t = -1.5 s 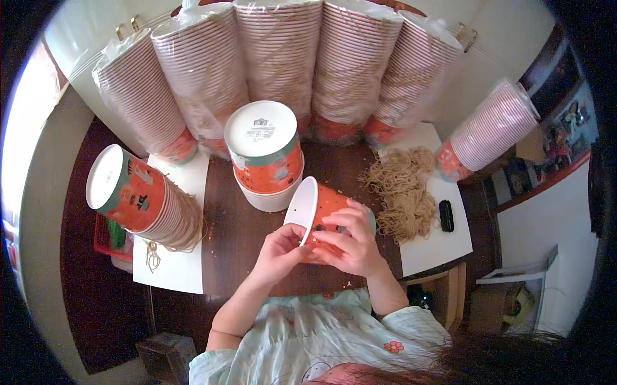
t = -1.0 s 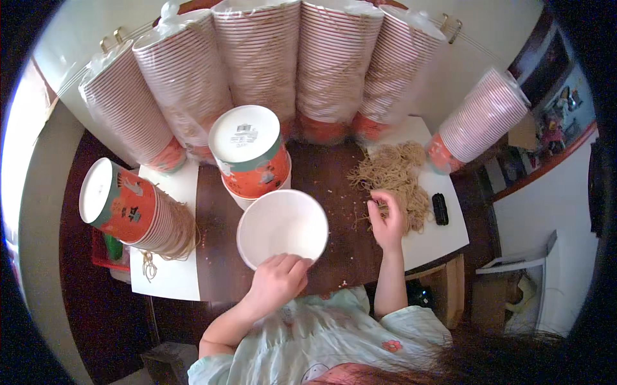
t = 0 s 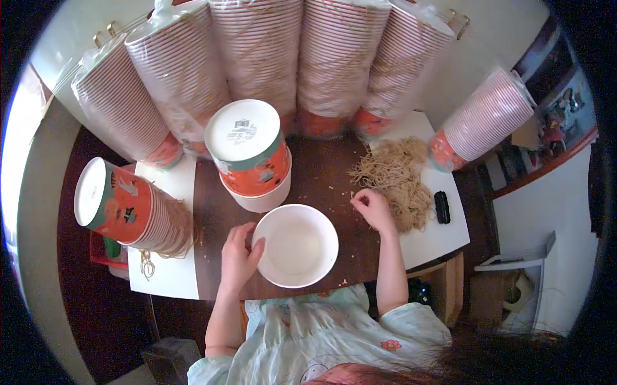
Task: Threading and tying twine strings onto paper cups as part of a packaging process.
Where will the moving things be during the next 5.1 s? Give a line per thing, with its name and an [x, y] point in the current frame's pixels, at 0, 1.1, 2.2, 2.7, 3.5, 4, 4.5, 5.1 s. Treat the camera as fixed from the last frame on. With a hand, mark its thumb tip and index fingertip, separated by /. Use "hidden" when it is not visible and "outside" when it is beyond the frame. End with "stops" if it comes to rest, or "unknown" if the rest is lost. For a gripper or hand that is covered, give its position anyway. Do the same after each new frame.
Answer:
orange paper cup with white interior: [295, 245] [324, 246] stops
piece of tan twine: [355, 200] [350, 231] [349, 228] [349, 228] [343, 229] [289, 242] [290, 239] [278, 245]
left hand: [262, 243]/[255, 227] [285, 251]/[291, 258] [278, 245]/[282, 239] [280, 248]/[283, 240] [239, 250]/[240, 251] [278, 236]/[281, 233] [284, 241]/[287, 241] [276, 239]/[277, 235]
right hand: [353, 202]/[357, 202] [295, 257]/[298, 251] [294, 245]/[296, 243] [292, 244]/[295, 241] [299, 251]/[299, 244] [298, 246]/[301, 241] [299, 240]/[293, 237] [282, 264]/[287, 260]

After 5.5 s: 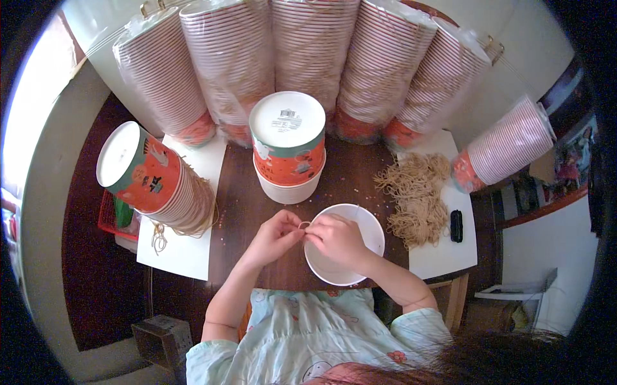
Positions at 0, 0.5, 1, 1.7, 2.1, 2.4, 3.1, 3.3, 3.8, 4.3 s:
piece of tan twine: [306, 225] [306, 231] [305, 232] [305, 231] [308, 240] stops
left hand: [301, 231]/[299, 226] [300, 246]/[298, 238] [296, 237]/[298, 230] [301, 240]/[301, 233] [302, 243]/[297, 221] [303, 243]/[299, 219] [305, 245]/[306, 235] [303, 242]/[302, 238] [292, 242]/[293, 237] [303, 241]/[301, 241]
right hand: [309, 237]/[310, 233] [310, 237]/[313, 235] [310, 237]/[312, 235] [310, 237]/[313, 234] [313, 238]/[314, 234] [318, 246]/[320, 233] [314, 238]/[315, 235] stops

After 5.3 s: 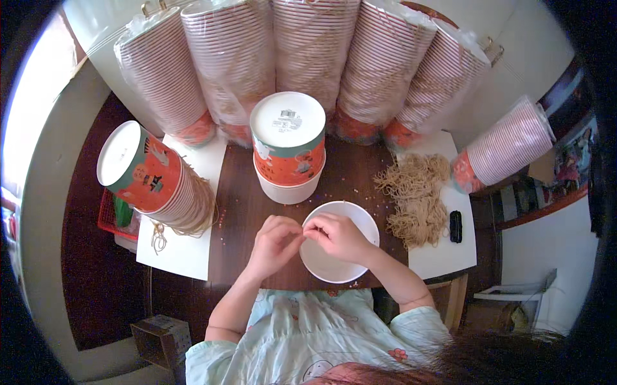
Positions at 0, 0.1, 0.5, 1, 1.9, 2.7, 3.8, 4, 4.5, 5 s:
orange paper cup with white interior: [339, 242] [339, 242] [339, 242] [339, 242] [332, 229] [341, 257] [336, 258] stops
piece of tan twine: [304, 232] [303, 231] [306, 236] [306, 240] [393, 252] [370, 232] [319, 236] [317, 229] stops
left hand: [301, 241]/[299, 232] [300, 240]/[298, 233] [297, 237]/[295, 233] [295, 242]/[294, 236] [293, 249]/[291, 247] [334, 246]/[338, 235] [306, 237]/[311, 231] [300, 226]/[308, 219] stops
right hand: [308, 234]/[310, 228] [307, 234]/[309, 223] [312, 245]/[317, 231] [311, 246]/[319, 236] [469, 267]/[456, 270] [376, 227]/[361, 214] [321, 239]/[324, 234] [322, 234]/[325, 231] stops

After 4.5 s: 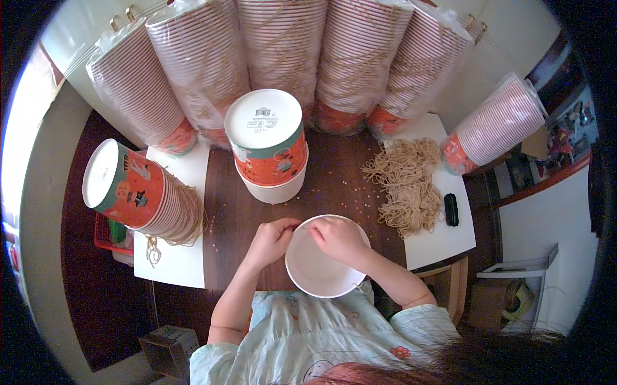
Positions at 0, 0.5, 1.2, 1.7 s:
orange paper cup with white interior: [328, 256] [327, 256] [335, 247] [334, 241]
piece of tan twine: [305, 228] [306, 229] [297, 242] [300, 242]
left hand: [289, 228]/[297, 221] [289, 229]/[297, 222] [292, 248]/[292, 244] [284, 245]/[287, 243]
right hand: [311, 230]/[315, 229] [311, 228]/[317, 229] [305, 240]/[306, 233] [321, 247]/[316, 240]

